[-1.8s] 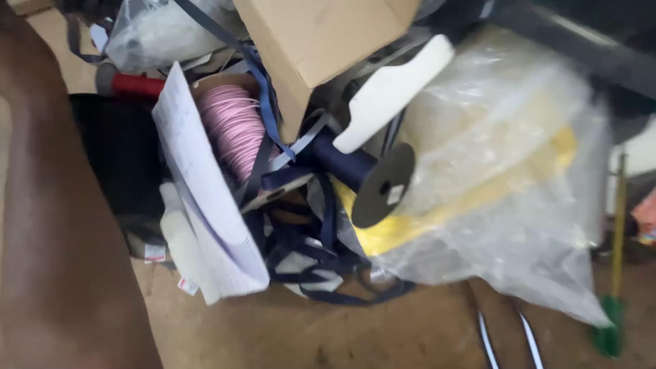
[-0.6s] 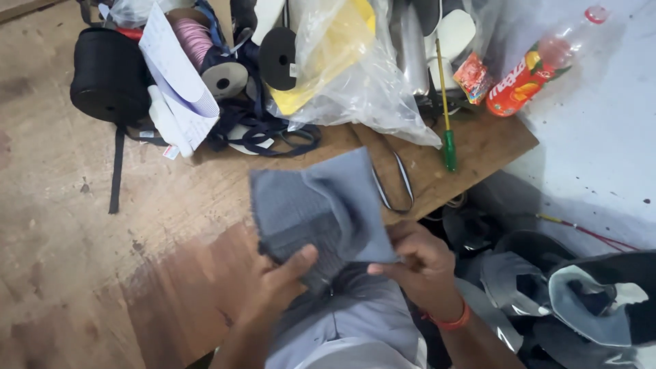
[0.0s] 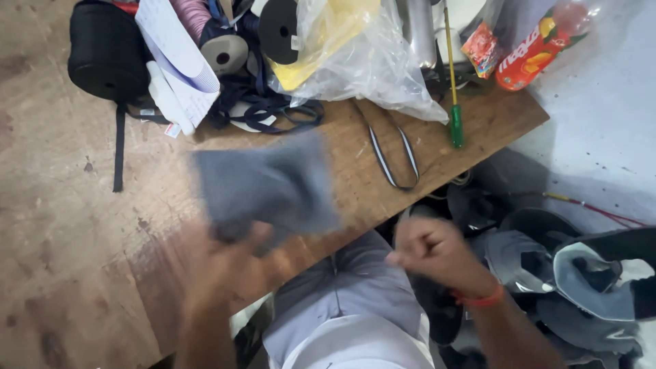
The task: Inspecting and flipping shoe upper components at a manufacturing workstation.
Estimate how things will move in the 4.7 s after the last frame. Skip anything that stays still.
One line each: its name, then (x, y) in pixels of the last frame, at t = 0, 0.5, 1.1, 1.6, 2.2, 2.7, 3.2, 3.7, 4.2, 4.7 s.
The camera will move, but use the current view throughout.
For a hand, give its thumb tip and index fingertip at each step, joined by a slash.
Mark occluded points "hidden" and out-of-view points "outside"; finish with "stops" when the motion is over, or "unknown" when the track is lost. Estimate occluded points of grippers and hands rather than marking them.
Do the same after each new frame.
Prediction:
grey fabric shoe upper with white logo: (266, 190) (304, 217) (288, 220) (303, 228) (295, 219) (268, 216) (282, 218) (289, 218) (276, 220) (297, 226)
left hand: (280, 235)/(279, 218) (288, 259)/(294, 241) (284, 261)/(288, 252) (282, 259)/(289, 243) (282, 253)/(290, 240) (246, 237)/(249, 211) (262, 239)/(266, 208) (267, 239)/(277, 216) (254, 237)/(263, 214) (275, 259)/(280, 249)
right hand: (400, 266)/(413, 252) (380, 267)/(397, 254) (364, 262)/(363, 242) (354, 270)/(347, 253) (351, 243)/(350, 230) (371, 227)/(362, 208) (344, 264)/(340, 259) (353, 265)/(352, 247) (352, 266)/(352, 252) (358, 257)/(360, 247)

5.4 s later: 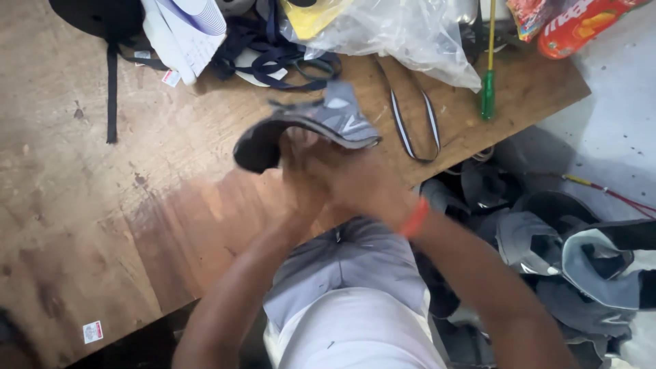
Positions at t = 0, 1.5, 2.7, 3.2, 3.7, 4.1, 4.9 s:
grey fabric shoe upper with white logo: (310, 125) (330, 122) (343, 132) (341, 123) (320, 116) (343, 95) (349, 96)
left hand: (325, 162)/(314, 125) (338, 149)/(335, 127) (340, 154)/(346, 135) (346, 160)/(343, 130) (346, 160)/(334, 137) (352, 156)/(343, 143) (351, 157)/(344, 142)
right hand: (330, 175)/(313, 159) (350, 141)/(349, 131) (363, 153)/(364, 142) (357, 143)/(359, 135) (339, 132)/(340, 125) (345, 120)/(339, 112) (345, 122)/(347, 118)

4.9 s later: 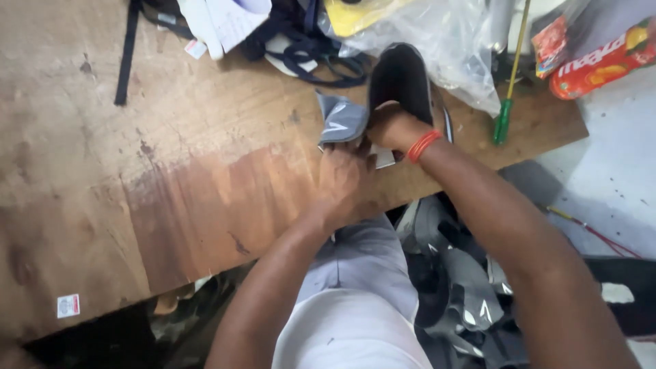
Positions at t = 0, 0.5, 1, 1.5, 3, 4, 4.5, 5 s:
grey fabric shoe upper with white logo: (374, 100) (376, 128) (370, 133) (379, 129) (349, 135) (364, 139) (367, 123) (363, 146)
left hand: (371, 159)/(366, 144) (366, 162)/(372, 138) (372, 170)/(389, 134) (364, 166)/(368, 165) (340, 180)/(341, 163) (360, 146)/(355, 136) (358, 149)/(363, 130) (350, 189)/(360, 169)
right hand: (363, 125)/(364, 122) (374, 148)/(365, 133) (374, 155)/(371, 148) (364, 171)/(357, 155) (359, 164)/(359, 153) (377, 167)/(371, 147) (380, 168)/(372, 151) (384, 171)/(370, 148)

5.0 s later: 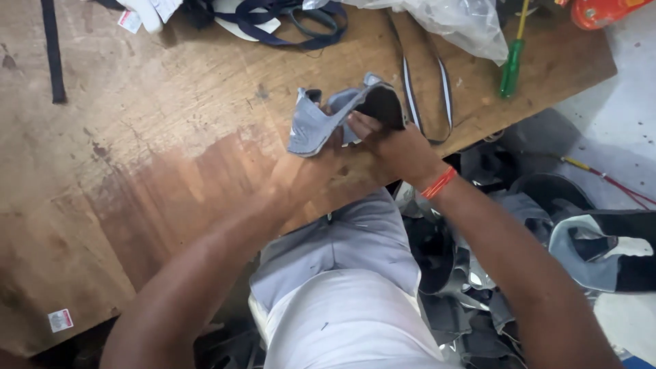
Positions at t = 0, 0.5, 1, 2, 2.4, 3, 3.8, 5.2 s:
grey fabric shoe upper with white logo: (343, 113) (342, 118) (354, 107) (282, 109) (279, 101) (298, 101) (291, 114) (301, 108)
left hand: (333, 163)/(342, 140) (340, 158)/(352, 124) (344, 178)/(343, 164) (297, 125)/(303, 109) (293, 112)/(296, 103) (310, 123)/(316, 103) (305, 132)/(321, 101) (321, 100)/(324, 81)
right hand: (369, 141)/(351, 115) (354, 155)/(343, 114) (377, 131)/(366, 118) (328, 114)/(326, 110) (331, 113)/(328, 102) (331, 116)/(333, 105) (333, 128)/(337, 115) (341, 127)/(344, 124)

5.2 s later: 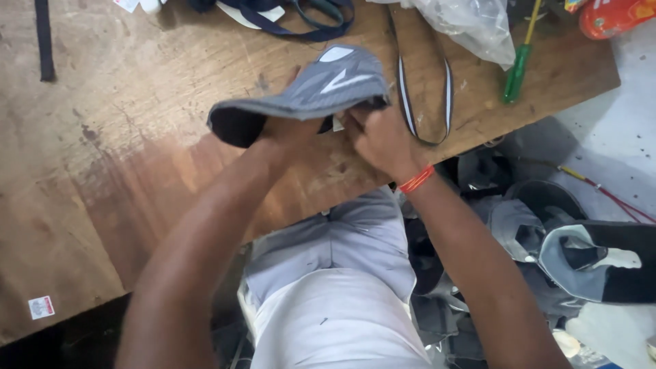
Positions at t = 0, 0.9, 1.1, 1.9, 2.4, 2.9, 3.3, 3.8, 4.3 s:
grey fabric shoe upper with white logo: (302, 94) (309, 116) (306, 112) (322, 105) (313, 106) (347, 89) (357, 75) (374, 81) (368, 89)
left hand: (324, 87)/(327, 67) (310, 120)/(305, 91) (313, 121)/(308, 92) (322, 156)/(320, 127) (353, 173)/(337, 127) (344, 125)/(339, 101) (319, 100)/(319, 91) (326, 98)/(331, 83) (337, 107)/(336, 95)
right hand: (343, 116)/(346, 113) (336, 159)/(328, 139) (321, 161)/(329, 133) (338, 122)/(338, 108) (370, 124)/(371, 92) (345, 170)/(334, 165) (352, 109)/(346, 93) (362, 105)/(353, 66) (344, 95)/(348, 67)

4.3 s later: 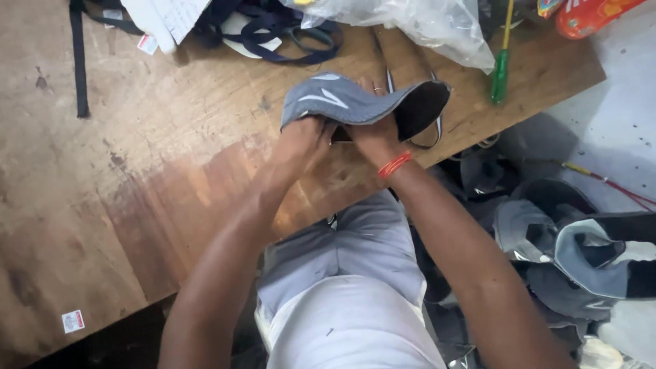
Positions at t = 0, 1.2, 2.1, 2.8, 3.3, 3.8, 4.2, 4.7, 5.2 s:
grey fabric shoe upper with white logo: (361, 105) (362, 111) (374, 99) (327, 105) (363, 75) (342, 119) (362, 85) (356, 114) (384, 138)
left hand: (332, 121)/(331, 112) (344, 164)/(338, 135) (360, 191)/(356, 138) (262, 114)/(264, 56) (305, 149)/(300, 112) (344, 181)/(354, 135) (345, 164)/(335, 138) (331, 169)/(323, 139) (308, 161)/(310, 141)
right hand: (340, 111)/(342, 86) (357, 120)/(352, 102) (373, 119)/(368, 104) (323, 151)/(310, 125) (345, 157)/(342, 133) (396, 149)/(372, 112) (360, 179)/(366, 143) (346, 190)/(350, 163) (386, 182)/(382, 174)

